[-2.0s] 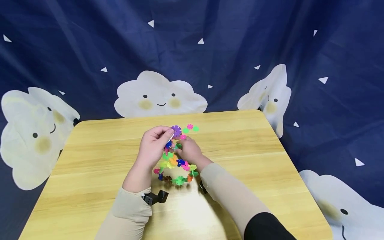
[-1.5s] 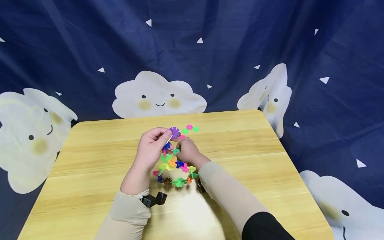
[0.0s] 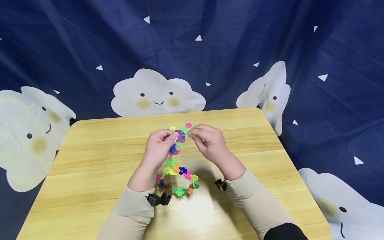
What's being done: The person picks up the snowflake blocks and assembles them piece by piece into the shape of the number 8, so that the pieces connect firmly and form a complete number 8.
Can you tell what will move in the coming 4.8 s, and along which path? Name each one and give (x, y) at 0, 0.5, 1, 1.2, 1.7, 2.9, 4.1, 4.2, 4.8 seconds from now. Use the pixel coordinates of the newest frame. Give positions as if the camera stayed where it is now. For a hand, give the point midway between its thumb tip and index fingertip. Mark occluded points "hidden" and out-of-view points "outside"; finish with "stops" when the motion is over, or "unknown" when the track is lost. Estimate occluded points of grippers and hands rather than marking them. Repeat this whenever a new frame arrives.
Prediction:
multicolored snowflake block chain: (176, 169) (175, 162) (173, 160) (174, 159) (176, 159) (178, 161) (176, 158) (176, 158) (178, 163)
teal snowflake block: (187, 135) (178, 127) (176, 130) (177, 130) (183, 132) (187, 137) hidden hidden hidden
light green snowflake block: (180, 144) (180, 144) (180, 144) (184, 147) (195, 128) (194, 137) (166, 128) (166, 127) (171, 131)
pink snowflake block: (181, 136) (181, 136) (181, 136) (181, 136) hidden hidden (182, 138) (186, 140) (194, 133)
left hand: (178, 136) (168, 130) (170, 131) (171, 131) (175, 136) (181, 138) (164, 129) (164, 129) (169, 133)
right hand: (186, 134) (182, 141) (179, 145) (184, 147) (199, 128) (195, 134) (182, 144) (185, 147) (190, 135)

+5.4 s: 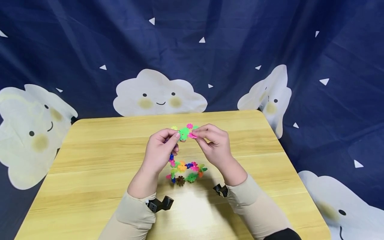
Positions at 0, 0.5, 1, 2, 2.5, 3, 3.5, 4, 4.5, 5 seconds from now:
light green snowflake block: (184, 134) (187, 135) (182, 135) (180, 136) (179, 135) (181, 137) (175, 138) stops
pink snowflake block: (193, 135) (195, 139) (191, 137) (190, 138) (189, 137) (191, 138) (186, 138) stops
light green snowflake block: (196, 127) (196, 127) (196, 128) (197, 134) (198, 136) (198, 138) (195, 137) (189, 134) stops
pink snowflake block: (190, 126) (190, 126) (190, 126) (190, 126) (190, 126) (190, 126) (190, 126) (189, 126) (189, 126) (201, 136)
left hand: (178, 137) (183, 138) (182, 138) (182, 140) (182, 140) (185, 141) (187, 139) (181, 136) (181, 135) (184, 137)
right hand: (191, 135) (194, 133) (196, 135) (198, 134) (200, 136) (199, 138) (201, 130) (190, 133) (191, 131) (199, 136)

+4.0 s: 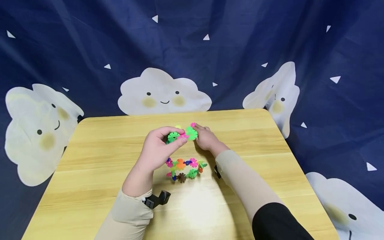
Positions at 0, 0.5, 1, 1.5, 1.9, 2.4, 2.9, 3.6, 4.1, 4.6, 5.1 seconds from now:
multicolored snowflake block chain: (181, 164) (182, 164) (183, 163) (182, 160) (183, 162) (188, 167) (189, 170) (184, 167) (181, 167) (183, 166) (184, 163)
pink snowflake block: (184, 137) (184, 137) (186, 137) (182, 133) (185, 138) hidden hidden hidden (170, 141) stops
light green snowflake block: (192, 135) (192, 135) (194, 135) (190, 132) (191, 134) (190, 137) (191, 139) (184, 137) (178, 136) stops
pink snowflake block: (193, 125) (193, 125) (205, 135) (199, 136) (202, 135) (205, 135) (198, 141) (191, 140) stops
light green snowflake block: (188, 129) (188, 129) (188, 129) (188, 129) (188, 129) (188, 129) (188, 129) (188, 129) (191, 130) (209, 141) (205, 140)
right hand: (194, 132) (195, 130) (203, 136) (200, 137) (202, 136) (203, 137) (199, 141) (199, 133) (188, 138) (207, 141) (203, 140)

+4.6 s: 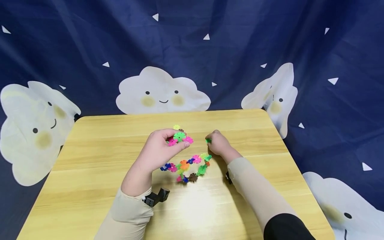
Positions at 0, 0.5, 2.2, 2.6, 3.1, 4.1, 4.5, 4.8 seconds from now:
multicolored snowflake block chain: (183, 165) (185, 163) (183, 166) (179, 166) (179, 167) (191, 169) (189, 165) (178, 161)
light green snowflake block: hidden hidden hidden hidden hidden (169, 168) (161, 167) hidden
light green snowflake block: (179, 137) (181, 136) (172, 136) (169, 139) (167, 143) hidden hidden hidden
pink snowflake block: (188, 141) (190, 140) (181, 137) (178, 138) (175, 144) (184, 147) (171, 144) (161, 141)
light green snowflake block: (208, 141) (205, 140) (191, 138) (187, 139) (186, 145) (191, 142) (182, 140) (173, 139)
brown snowflake block: (181, 131) (181, 131) (181, 131) (181, 131) (207, 144) (201, 146) (192, 143) (185, 145)
left hand: (186, 144) (187, 142) (181, 135) (179, 137) (180, 145) (185, 142) (175, 139) (173, 142)
right hand: (206, 140) (202, 140) (192, 139) (189, 138) (202, 141) (193, 143) (198, 131) (192, 135)

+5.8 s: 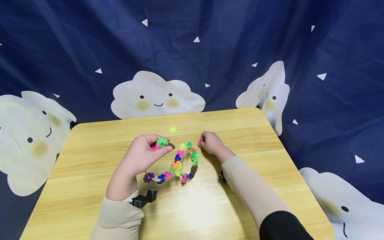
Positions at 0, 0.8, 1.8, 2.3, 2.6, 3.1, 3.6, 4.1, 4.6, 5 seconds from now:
multicolored snowflake block chain: (175, 166) (181, 164) (186, 165) (171, 171) (171, 172) (181, 165) (186, 161) (188, 169) (190, 170) (191, 174)
teal snowflake block: hidden hidden hidden hidden hidden hidden (169, 169) (173, 173) (174, 175) (175, 180)
light green snowflake block: hidden hidden hidden (138, 177) (140, 179) (147, 172) (162, 168) (166, 171) (167, 172) (168, 177)
light green snowflake block: (162, 143) (167, 143) (168, 143) (159, 150) (158, 150) (155, 145) (160, 142) (162, 143) (163, 144) (165, 146)
brown snowflake block: (172, 145) (175, 145) (175, 144) (167, 153) (168, 151) (162, 143) hidden hidden hidden hidden
pink snowflake block: (201, 141) (184, 146) (183, 144) (174, 156) (174, 154) (170, 144) (176, 136) (178, 139) (179, 139) (180, 142)
yellow snowflake block: (173, 129) (173, 129) (173, 129) (173, 129) (174, 130) (201, 140) (188, 136) (186, 142) (186, 142) (187, 146)
left hand: (169, 148) (174, 146) (176, 146) (169, 153) (167, 152) (169, 145) (171, 137) (173, 138) (176, 140) (178, 144)
right hand: (198, 143) (186, 146) (194, 135) (178, 137) (174, 135) (200, 141) (189, 135) (187, 142) (188, 144) (190, 145)

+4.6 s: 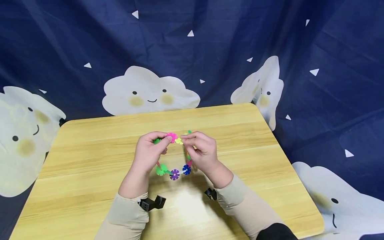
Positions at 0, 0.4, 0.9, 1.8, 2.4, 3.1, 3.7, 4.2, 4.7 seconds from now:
multicolored snowflake block chain: (184, 167) (185, 171) (187, 160) (186, 157) (186, 158) (186, 160) (187, 160) (188, 155) (190, 141)
light green snowflake block: (161, 170) (163, 175) (160, 174) (155, 174) (154, 171) (156, 171) (155, 170) (156, 169) (163, 121)
pink snowflake block: hidden (159, 168) hidden hidden hidden hidden hidden hidden (168, 115)
light green snowflake block: (157, 141) (159, 144) (161, 147) (161, 147) hidden hidden hidden hidden (189, 111)
pink snowflake block: (172, 137) (173, 139) (175, 142) (173, 143) (175, 143) (178, 146) (178, 145) (177, 143) (198, 123)
yellow snowflake block: (179, 141) (181, 145) (183, 148) (179, 148) (180, 147) (182, 149) hidden hidden (196, 131)
left hand: (170, 138) (172, 142) (174, 144) (175, 147) (177, 148) (181, 153) (182, 153) (182, 151) (166, 137)
right hand: (182, 142) (184, 142) (189, 149) (189, 153) (188, 153) (187, 156) (187, 156) (188, 152) (196, 141)

